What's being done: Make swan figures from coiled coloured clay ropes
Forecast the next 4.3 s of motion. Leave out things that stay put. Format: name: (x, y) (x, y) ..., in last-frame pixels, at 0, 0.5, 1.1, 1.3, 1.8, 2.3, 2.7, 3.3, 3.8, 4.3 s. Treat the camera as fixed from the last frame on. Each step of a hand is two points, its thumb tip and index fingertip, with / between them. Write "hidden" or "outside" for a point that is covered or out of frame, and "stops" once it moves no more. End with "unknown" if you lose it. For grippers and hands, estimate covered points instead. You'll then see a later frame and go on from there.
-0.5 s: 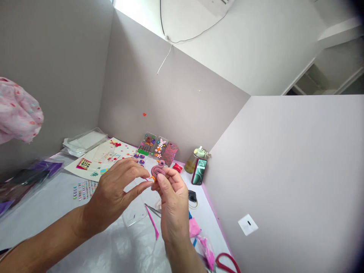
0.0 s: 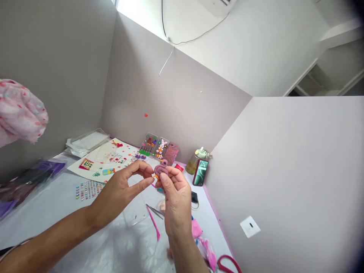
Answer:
left hand: (154, 175)/(154, 176) (148, 177)/(152, 180) (153, 180)/(150, 184) (152, 180)/(151, 181) (149, 178)/(151, 180) (149, 178)/(149, 181) (150, 180)/(149, 180) (152, 178)/(149, 172) (150, 175)/(148, 172) (148, 176)/(151, 178)
right hand: (162, 171)/(162, 169) (159, 172)/(160, 171) (162, 172)/(164, 172) (159, 173)/(162, 174) (158, 174)/(160, 173) stops

